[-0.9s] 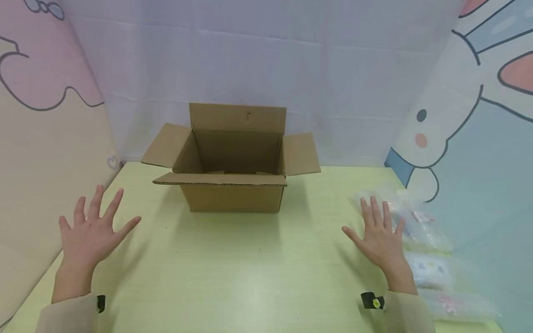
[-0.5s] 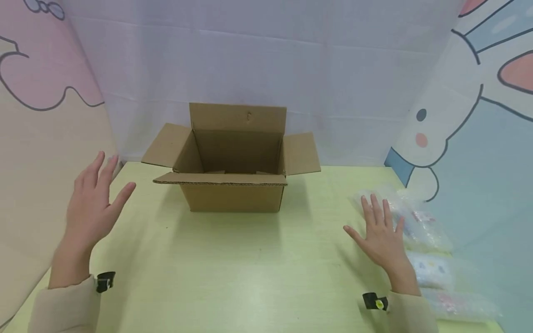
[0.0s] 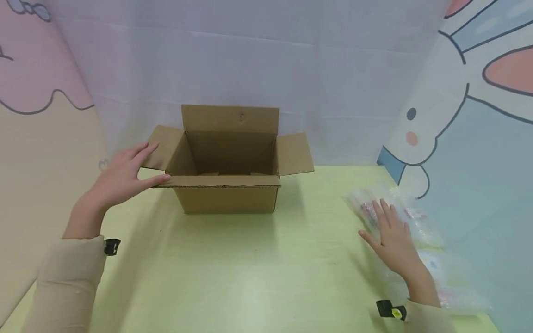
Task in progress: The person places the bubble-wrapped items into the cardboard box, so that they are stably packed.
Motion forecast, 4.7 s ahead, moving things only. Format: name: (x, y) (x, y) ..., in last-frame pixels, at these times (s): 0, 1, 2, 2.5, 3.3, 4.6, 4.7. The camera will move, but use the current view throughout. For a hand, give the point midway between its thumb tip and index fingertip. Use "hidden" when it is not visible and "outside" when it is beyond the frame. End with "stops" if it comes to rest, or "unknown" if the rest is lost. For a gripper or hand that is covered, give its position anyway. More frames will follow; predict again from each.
open cardboard box: (230, 173) (228, 175) (236, 178) (242, 184) (260, 190) (263, 184) (262, 184)
bubble-wrapped roll with pink print: (456, 300) (456, 300) (423, 296) (423, 295) (423, 296) (306, 157) (287, 150)
left hand: (160, 160) (163, 182) (173, 188) (181, 196) (201, 207) (209, 200) (209, 199)
right hand: (365, 215) (419, 277) (426, 299) (426, 299) (426, 299) (318, 162) (300, 155)

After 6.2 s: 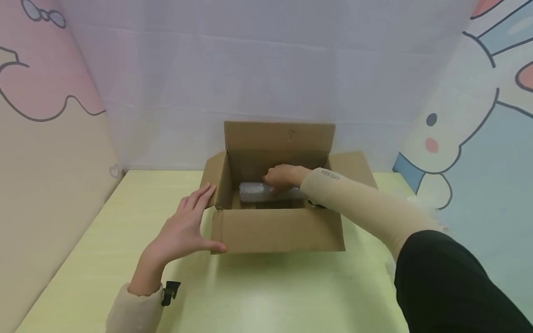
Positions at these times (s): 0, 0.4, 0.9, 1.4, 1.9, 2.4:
open cardboard box: (278, 201) (278, 203) (281, 211) stops
bubble-wrapped roll with pink print: (273, 192) (273, 196) (275, 207) stops
left hand: (220, 217) (221, 221) (223, 229) (224, 234) (224, 229) (223, 229)
right hand: (269, 191) (269, 194) (273, 206) (274, 205) (277, 200) (294, 181)

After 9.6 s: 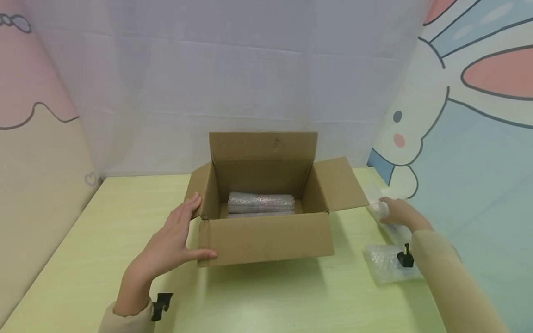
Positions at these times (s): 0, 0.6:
bubble-wrapped roll with peach and purple print: (390, 218) (393, 199)
right hand: (380, 210) (386, 192)

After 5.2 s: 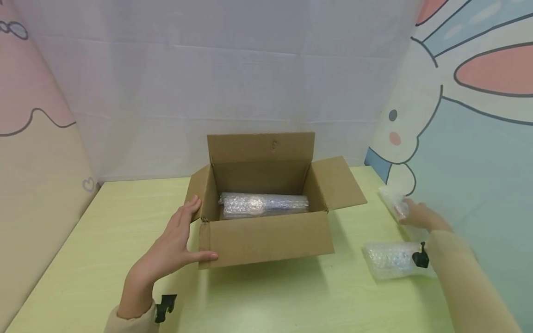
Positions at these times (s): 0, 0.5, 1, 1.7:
bubble-wrapped roll with red and white print: (403, 211) (404, 210) (401, 179) (376, 147)
right hand: (400, 212) (401, 210) (402, 183) (381, 157)

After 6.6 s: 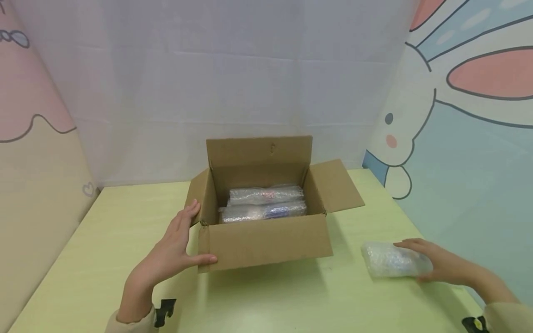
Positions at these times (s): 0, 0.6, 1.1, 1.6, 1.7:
wide bubble-wrapped roll with blue print: (403, 260) (402, 258) (411, 220) (393, 167) (377, 162)
right hand: (402, 264) (400, 257) (412, 220) (402, 174) (387, 171)

